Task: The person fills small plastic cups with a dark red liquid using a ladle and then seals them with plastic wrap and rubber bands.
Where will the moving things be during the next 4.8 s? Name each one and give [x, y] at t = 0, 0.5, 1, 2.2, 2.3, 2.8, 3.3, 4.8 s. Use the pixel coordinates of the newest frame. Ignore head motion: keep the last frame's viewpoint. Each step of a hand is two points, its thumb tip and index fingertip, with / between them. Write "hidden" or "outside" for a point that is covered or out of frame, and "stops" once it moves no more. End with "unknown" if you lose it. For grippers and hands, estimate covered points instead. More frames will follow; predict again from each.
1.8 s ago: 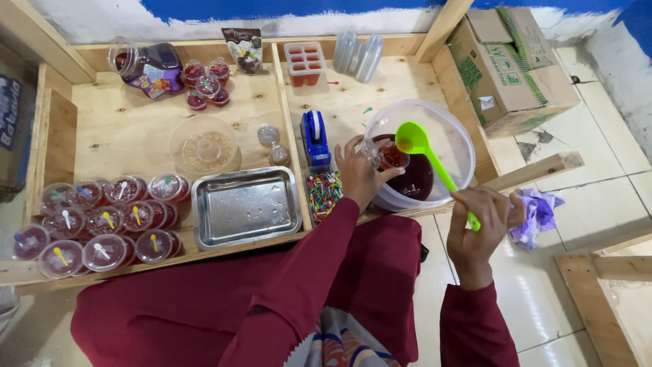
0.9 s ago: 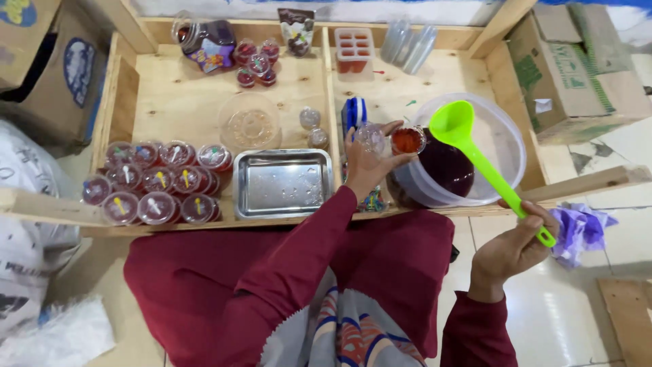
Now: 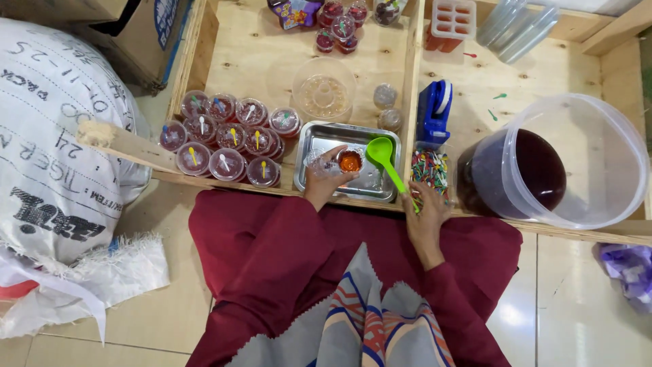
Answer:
small lidded cup of red liquid: [349, 162] [353, 165] [356, 164] [353, 171] stops
left hand: [358, 178]/[345, 148] [363, 179]/[355, 149] [351, 176]/[350, 150] [348, 167]/[346, 161] [348, 167]/[346, 162] [348, 168]/[346, 163] [351, 170]/[346, 162] [348, 169]/[341, 167]
right hand: [404, 194]/[410, 184] [372, 161]/[367, 154] [362, 161]/[361, 155] [358, 163]/[360, 163] [359, 167]/[360, 164] [360, 167]/[361, 164] [357, 166]/[360, 165] [352, 169]/[357, 165]

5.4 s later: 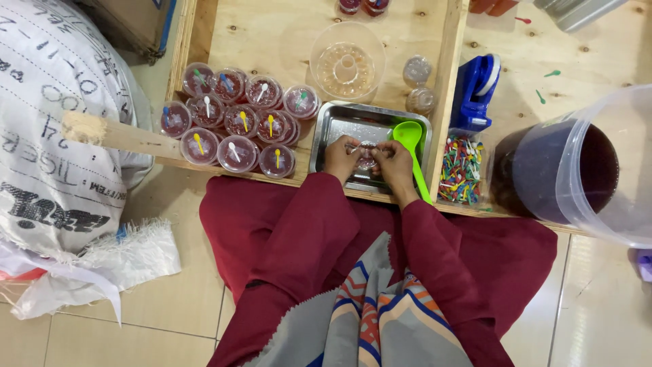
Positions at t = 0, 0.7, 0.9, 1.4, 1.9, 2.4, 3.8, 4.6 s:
left hand: [361, 150]/[358, 146] [363, 147]/[359, 141] [363, 142]/[361, 132] [452, 162]/[443, 165] [452, 149]/[467, 141] [448, 149]/[466, 141] [455, 156]/[454, 152] [450, 147]/[461, 142]
right hand: [374, 151]/[378, 148] [378, 153]/[387, 141] [400, 159]/[402, 154] [478, 178]/[482, 179] [469, 164]/[470, 156] [453, 168]/[457, 158] [473, 158]/[471, 154] [448, 167]/[453, 157]

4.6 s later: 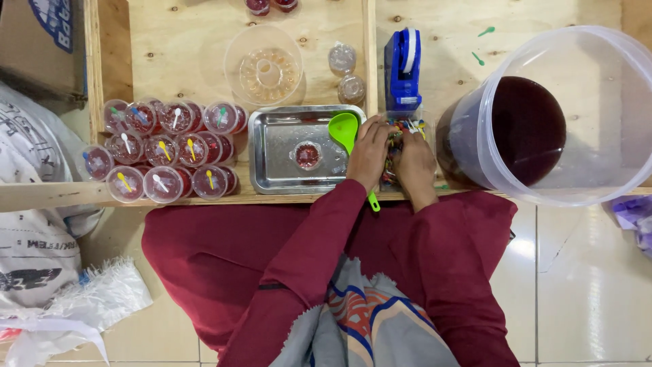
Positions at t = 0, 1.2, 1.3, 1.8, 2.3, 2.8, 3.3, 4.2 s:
left hand: [388, 136]/[397, 129] [392, 140]/[400, 130] [394, 140]/[400, 130] [399, 145]/[401, 142] [402, 149]/[397, 147] [401, 149]/[396, 146] [400, 147]/[396, 146] [342, 152]/[341, 151]
right hand: [399, 153]/[403, 143] [408, 146]/[415, 131] [406, 149]/[414, 134] [408, 146]/[410, 138] [406, 96]/[416, 97] [420, 91]/[419, 98] [410, 110]/[409, 116] [386, 136]/[385, 133]

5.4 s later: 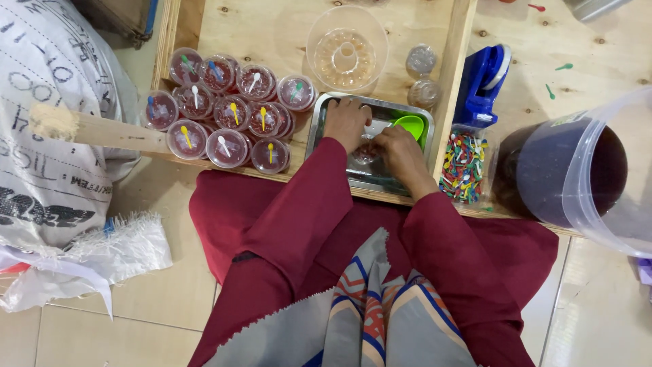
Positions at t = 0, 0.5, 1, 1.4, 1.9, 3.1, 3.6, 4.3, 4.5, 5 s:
small lidded cup of red liquid: [365, 153] [367, 149] [364, 147] [366, 146] [364, 148] [368, 153] [369, 151] [328, 101] [305, 92] [287, 89]
tiny red plastic spoon: hidden hidden [368, 139] [369, 141] [368, 140] [372, 144] [372, 143] [333, 96] [312, 88] [293, 86]
left hand: [366, 137]/[364, 123] [358, 127]/[367, 126] [365, 153]/[361, 138] [366, 149]/[361, 138] [365, 147]/[362, 137] [364, 140]/[363, 136] [365, 138]/[364, 135] [321, 131]/[306, 115] [312, 125]/[295, 110] [306, 120]/[287, 107]
right hand: [375, 147]/[376, 148] [373, 152]/[376, 138] [372, 150]/[374, 137] [372, 149]/[374, 138] [373, 142]/[371, 137] [378, 141]/[380, 139] [369, 145]/[372, 141] [343, 97]/[346, 90] [320, 87]/[324, 82] [304, 87]/[312, 82]

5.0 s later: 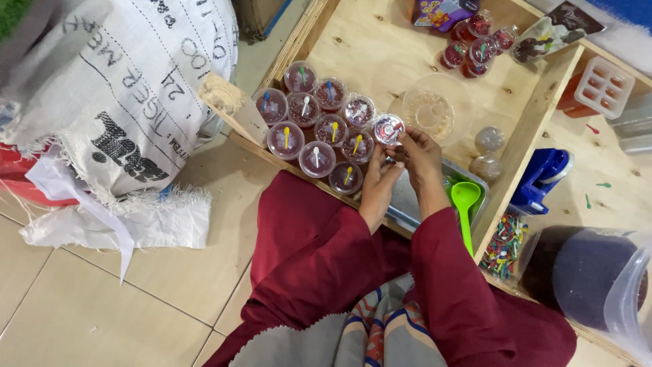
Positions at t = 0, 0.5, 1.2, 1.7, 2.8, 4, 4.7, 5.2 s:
stack of empty clear cups: [486, 168] [486, 168] [486, 168] [486, 168] [486, 168] [504, 196] [468, 226] [503, 194]
left hand: [401, 163]/[378, 144] [403, 163]/[379, 142] [416, 186]/[403, 160] [478, 187]/[483, 177] [466, 184]/[478, 149] [497, 192]/[494, 178] [466, 230]/[463, 226] [482, 182]/[483, 183]
right hand: [400, 133]/[403, 130] [396, 134]/[400, 130] [426, 170]/[429, 164] [495, 184]/[508, 177] [489, 169]/[504, 161] [527, 211]/[519, 191] [472, 238]/[488, 220] [506, 198]/[524, 181]

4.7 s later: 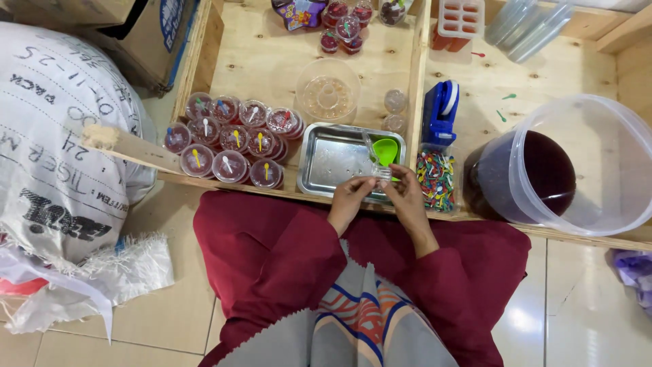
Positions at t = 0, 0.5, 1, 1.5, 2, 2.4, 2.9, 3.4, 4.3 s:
stack of empty clear cups: [382, 175] [402, 136] [405, 114] [399, 116] [396, 121] stops
empty clear cup with hinged lid: hidden hidden hidden hidden [410, 128] [413, 147] [373, 178] [355, 182] [352, 177]
left hand: [378, 179]/[379, 177] [383, 134]/[388, 136] [385, 122]/[388, 124] [391, 130]/[391, 111] [391, 131]/[388, 112] [393, 127]/[400, 121] [364, 161]/[381, 168] [344, 166]/[355, 160] [362, 183]/[353, 161]
right hand: [384, 183]/[393, 163] [395, 137]/[403, 117] [411, 118]/[417, 99] [404, 114]/[409, 93] [424, 124]/[419, 112] [428, 150]/[414, 139] [394, 188]/[387, 169] [388, 204]/[400, 188] [407, 180]/[410, 170]

